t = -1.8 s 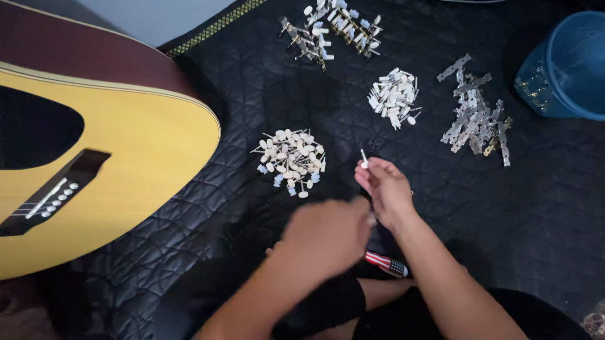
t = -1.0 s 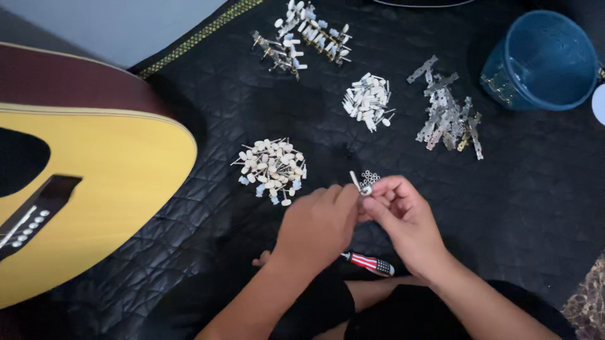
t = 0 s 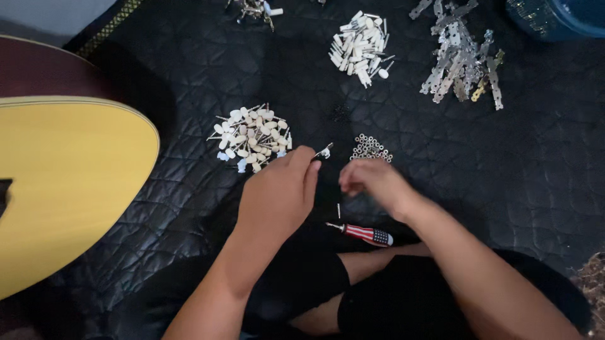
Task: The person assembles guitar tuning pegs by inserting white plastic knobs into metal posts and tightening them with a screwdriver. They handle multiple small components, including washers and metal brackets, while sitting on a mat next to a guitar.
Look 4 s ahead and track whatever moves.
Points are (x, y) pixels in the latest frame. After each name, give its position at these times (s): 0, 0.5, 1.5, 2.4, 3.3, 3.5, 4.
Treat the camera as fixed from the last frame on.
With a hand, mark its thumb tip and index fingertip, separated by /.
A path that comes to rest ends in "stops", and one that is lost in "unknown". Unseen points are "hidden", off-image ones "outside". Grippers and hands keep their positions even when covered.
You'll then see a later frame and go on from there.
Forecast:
bare metal tuner plate: (322, 154) (266, 138) (289, 140) hidden (257, 145) stops
small white tuner post: (338, 211) (351, 192) (365, 148) hidden hidden hidden hidden
left hand: (316, 166)/(312, 163) (260, 147)/(262, 147) (284, 156)/(282, 157) (260, 163)/(269, 153) (305, 189)/(300, 189) (314, 197)/(307, 195) (319, 193)/(311, 193)
right hand: (350, 174)/(341, 183) (347, 181)/(351, 186) (369, 143)/(363, 138) (361, 130)/(360, 117) (369, 191)/(377, 192) (349, 218)/(359, 221) (278, 79)/(284, 71)

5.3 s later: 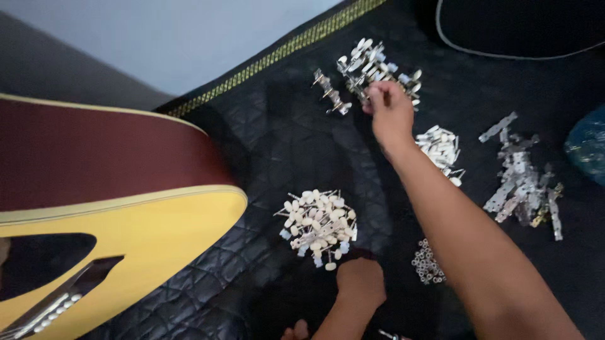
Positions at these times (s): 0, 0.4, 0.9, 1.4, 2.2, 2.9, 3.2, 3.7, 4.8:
stars-and-stripes screwdriver: (393, 336) (393, 336) (393, 336) (413, 289) (500, 305) outside outside outside outside
three-peg tuner assembly: (362, 94) (410, 148) (450, 287) (411, 266) (445, 299) (431, 314) (434, 311) (433, 305) (419, 304)
tuning key with white knob: hidden hidden hidden (439, 271) (452, 288) (464, 307) (467, 305) (466, 305) (446, 301)
left hand: (378, 291)/(373, 288) (400, 263)/(379, 283) (461, 306)/(460, 280) (413, 291)/(407, 269) (453, 326)/(443, 305) (453, 315)/(445, 291) (457, 316)/(447, 292) (455, 316)/(450, 291) (439, 309)/(438, 292)
right hand: (374, 89)/(371, 90) (457, 157)/(448, 151) (484, 277)/(473, 277) (426, 291)/(421, 289) (480, 318)/(477, 304) outside outside outside outside

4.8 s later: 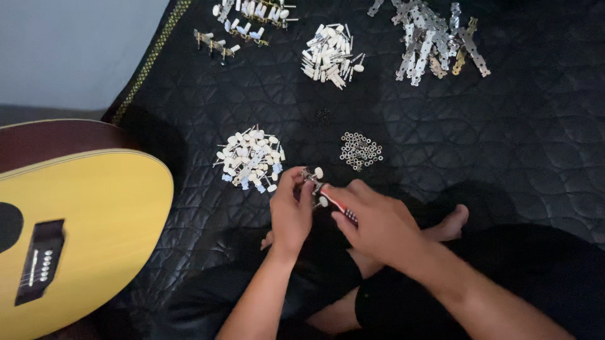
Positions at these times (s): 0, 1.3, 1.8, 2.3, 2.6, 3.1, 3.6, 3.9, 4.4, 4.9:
stars-and-stripes screwdriver: (339, 204) (330, 180) (331, 175) (336, 172) (332, 173) (334, 172) stops
three-peg tuner assembly: (314, 187) (321, 196) (319, 195) (318, 194) (319, 196) (321, 198) stops
left hand: (313, 182)/(309, 168) (317, 180)/(315, 170) (315, 179)/(313, 170) (315, 179)/(313, 170) (316, 180)/(315, 170) (320, 181)/(319, 172) stops
right hand: (334, 213)/(322, 191) (345, 193)/(341, 165) (351, 187)/(350, 163) (359, 181)/(356, 155) (355, 182)/(353, 163) (355, 182)/(351, 160) (355, 185)/(355, 153) (352, 185)/(350, 164) (362, 178)/(356, 155) (356, 179)/(356, 165)

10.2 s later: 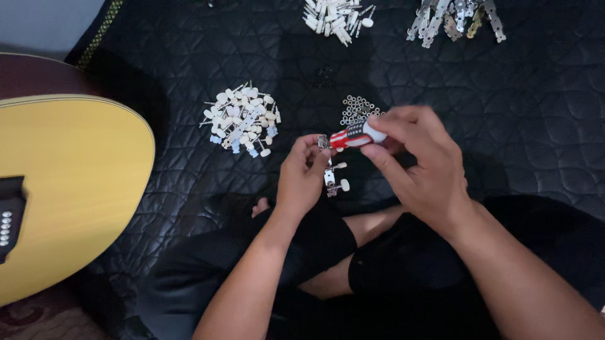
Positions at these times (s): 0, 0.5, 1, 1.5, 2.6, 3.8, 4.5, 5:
stars-and-stripes screwdriver: (355, 135) (356, 134) (347, 140) (348, 139) (350, 137) (355, 149) (369, 143) (374, 176)
left hand: (326, 151)/(326, 139) (327, 151)/(326, 141) (325, 151)/(324, 139) (324, 150)/(323, 137) (325, 150)/(322, 138) (324, 158)/(322, 146) (324, 163)/(324, 152) (325, 165)/(329, 154)
right hand: (370, 147)/(371, 121) (382, 143)/(377, 113) (370, 148)/(369, 122) (372, 146)/(370, 121) (380, 143)/(377, 116) (366, 145)/(362, 127) (377, 137)/(374, 125) (390, 166)/(395, 158)

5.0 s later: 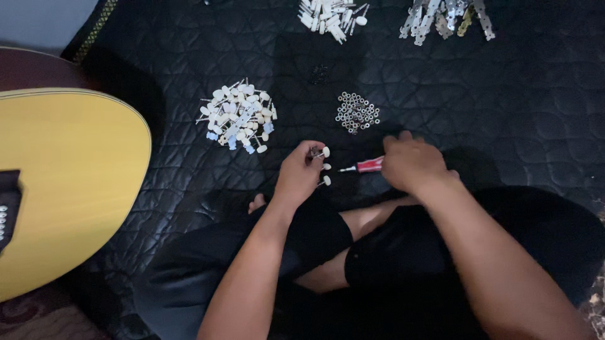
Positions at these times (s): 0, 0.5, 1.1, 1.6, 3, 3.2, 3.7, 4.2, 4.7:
three-peg tuner assembly: (321, 166) (317, 169) (314, 168) (314, 166) (323, 159) (324, 159) (321, 156) (317, 151) (313, 159)
small metal gear ring: (321, 145) (321, 145) (321, 145) (347, 106) hidden hidden hidden hidden hidden
small tuner post: hidden hidden hidden hidden (350, 113) (349, 43) hidden hidden hidden
tuning key with white knob: (325, 152) (320, 154) (312, 153) (313, 152) (327, 146) (327, 145) (321, 135) (318, 126) (348, 94)
left hand: (321, 159)/(326, 148) (315, 159)/(318, 148) (308, 157)/(310, 151) (309, 157)/(312, 150) (322, 157)/(326, 144) (321, 156)/(320, 139) (315, 145)/(312, 129) (312, 139)/(316, 133) (311, 140)/(321, 145)
right hand: (385, 159)/(390, 153) (337, 130)/(335, 131) (326, 135)/(325, 134) (351, 117)/(355, 112) (355, 109)/(353, 105) (366, 64)/(373, 42) (320, 141)/(318, 134) (317, 133)/(316, 125) (349, 99)/(347, 91)

